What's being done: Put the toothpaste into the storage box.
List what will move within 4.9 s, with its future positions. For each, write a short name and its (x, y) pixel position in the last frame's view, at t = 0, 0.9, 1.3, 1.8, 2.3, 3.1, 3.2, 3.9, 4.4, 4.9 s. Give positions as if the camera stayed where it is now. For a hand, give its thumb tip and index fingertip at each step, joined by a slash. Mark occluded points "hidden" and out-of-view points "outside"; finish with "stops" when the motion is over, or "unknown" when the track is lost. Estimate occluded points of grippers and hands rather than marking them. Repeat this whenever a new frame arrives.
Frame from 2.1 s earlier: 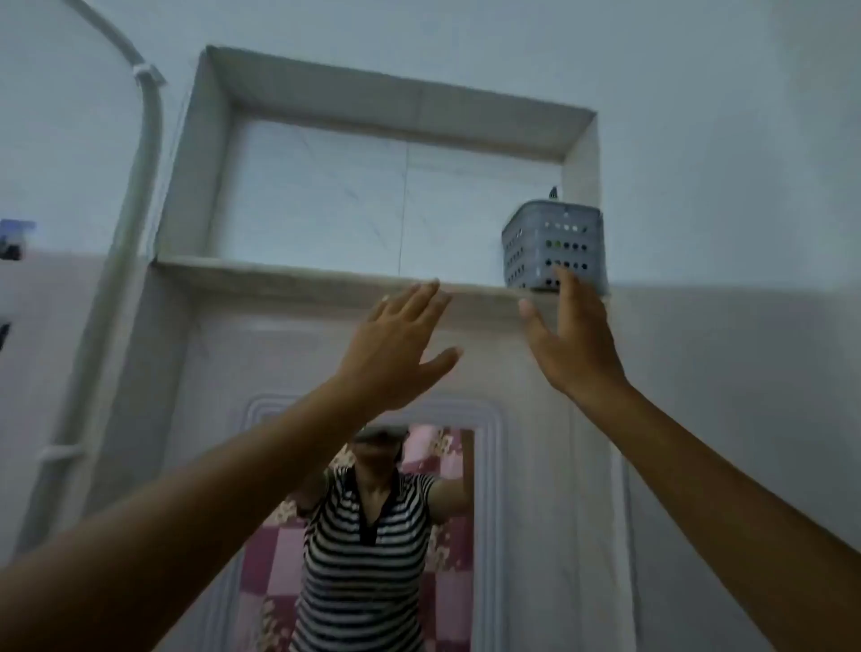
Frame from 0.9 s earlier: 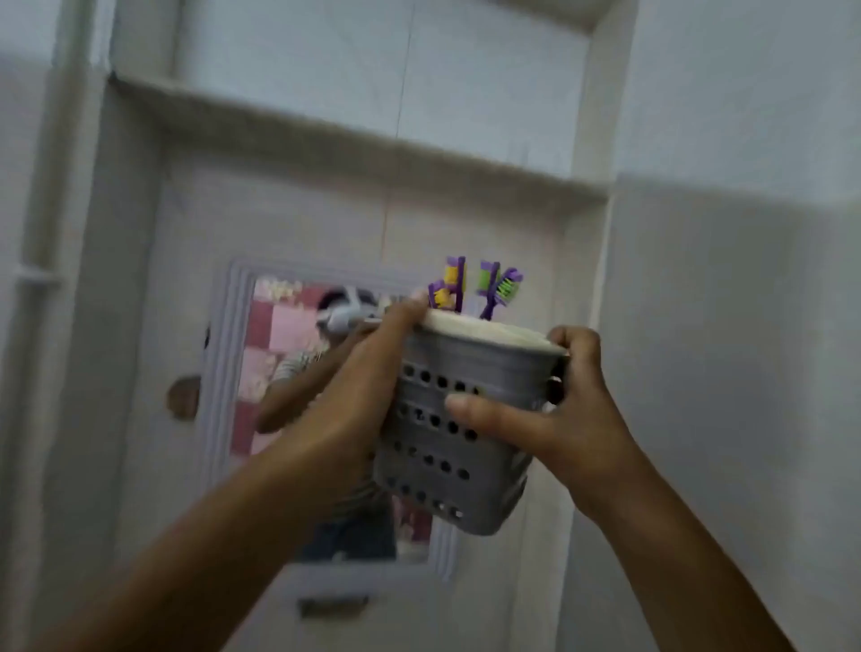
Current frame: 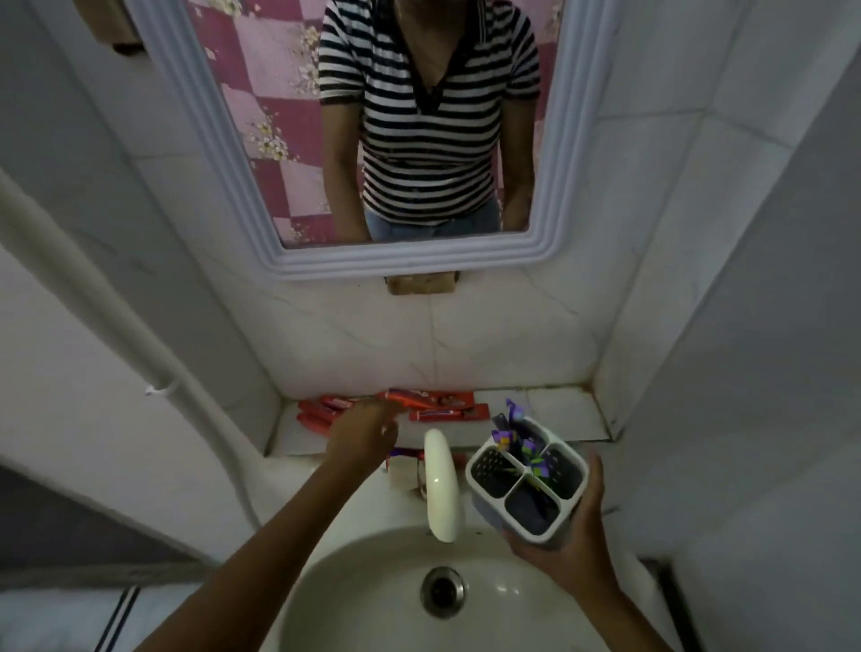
large red toothpaste tube: (428, 399) (441, 359) (474, 402) (499, 443) (482, 478) stops
large red toothpaste tube with white cap: (414, 456) (414, 456) (411, 457) (408, 457) (404, 458) (415, 443) (414, 421) (504, 398) (498, 431) (474, 462)
left hand: (391, 421)/(403, 408) (451, 353)/(436, 353) (472, 415)/(471, 409) (487, 439)/(481, 420) (408, 453)/(413, 440) (424, 438)/(423, 430) (405, 416)/(409, 401) (481, 398)/(477, 388) (478, 433)/(477, 429) (486, 421)/(486, 418)
right hand: (500, 545)/(556, 447) (496, 549)/(556, 457) (488, 532)/(547, 443) (484, 523)/(565, 437) (484, 553)/(559, 454) (487, 545)/(557, 449) (488, 546)/(554, 456) (488, 537)/(549, 461) stops

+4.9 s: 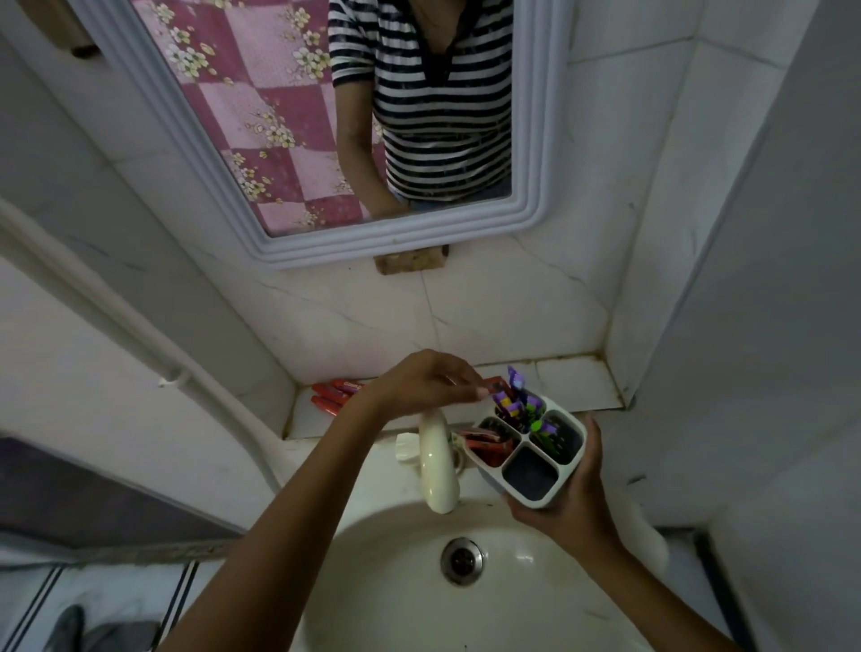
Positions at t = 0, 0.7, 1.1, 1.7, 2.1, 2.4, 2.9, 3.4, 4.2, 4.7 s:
small red toothpaste tube: (327, 406) (344, 413) (344, 411) (536, 453) (523, 487) stops
small red toothpaste tube: (348, 386) (348, 386) (348, 386) (348, 386) (348, 386) (348, 386) (348, 386) (384, 368) (537, 474) (528, 472)
small red toothpaste tube: (332, 394) (332, 394) (332, 394) (332, 394) (332, 394) (332, 394) (332, 394) (332, 394) (332, 394) (354, 410)
left hand: (480, 395)/(482, 392) (353, 423)/(361, 415) (373, 384)/(368, 386) (552, 431)/(538, 423) (486, 431)/(492, 421) (499, 417)/(500, 413) (369, 400)/(376, 378) (392, 373)/(399, 362) (431, 374)/(454, 355) (348, 418)/(359, 403)
right hand: (502, 510)/(565, 420) (502, 518)/(558, 414) (500, 511)/(559, 413) (501, 496)/(547, 413) (501, 500)/(555, 411) (501, 508)/(561, 417) (504, 517)/(556, 419) (502, 512)/(562, 421) (499, 511)/(567, 426) (501, 517)/(569, 425)

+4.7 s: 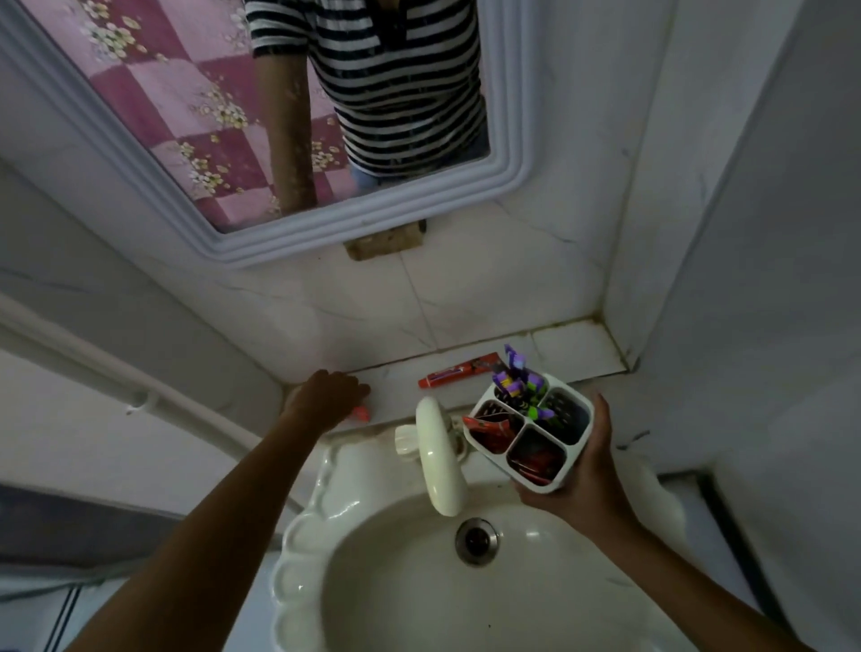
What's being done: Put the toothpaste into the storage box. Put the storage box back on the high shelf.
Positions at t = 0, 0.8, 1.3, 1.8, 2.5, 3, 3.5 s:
gray perforated storage box: (529, 432) (542, 433) (523, 432) (522, 433) (526, 429) (620, 173) hidden
large red toothpaste tube: (490, 432) (487, 434) (486, 435) (484, 438) (487, 429) (502, 37) hidden
large red toothpaste tube with white cap: (488, 423) (485, 425) (483, 426) (482, 429) (485, 419) outside hidden
small red toothpaste tube: (540, 461) (542, 461) (544, 460) (544, 452) (550, 460) (811, 69) hidden
small red toothpaste tube: (347, 407) (541, 445) (540, 452) (538, 452) (544, 447) hidden hidden
small red toothpaste tube: (460, 371) (460, 371) (465, 371) (480, 318) (565, 413) outside hidden
left hand: (342, 415)/(352, 398) (547, 421)/(544, 405) (448, 375)/(446, 364) (477, 348)/(473, 325) (564, 370)/(564, 345) outside unknown
right hand: (512, 499)/(574, 397) (505, 491)/(559, 401) (506, 496)/(566, 397) (505, 493)/(562, 400) (514, 492)/(569, 383) (554, 259)/outside unknown

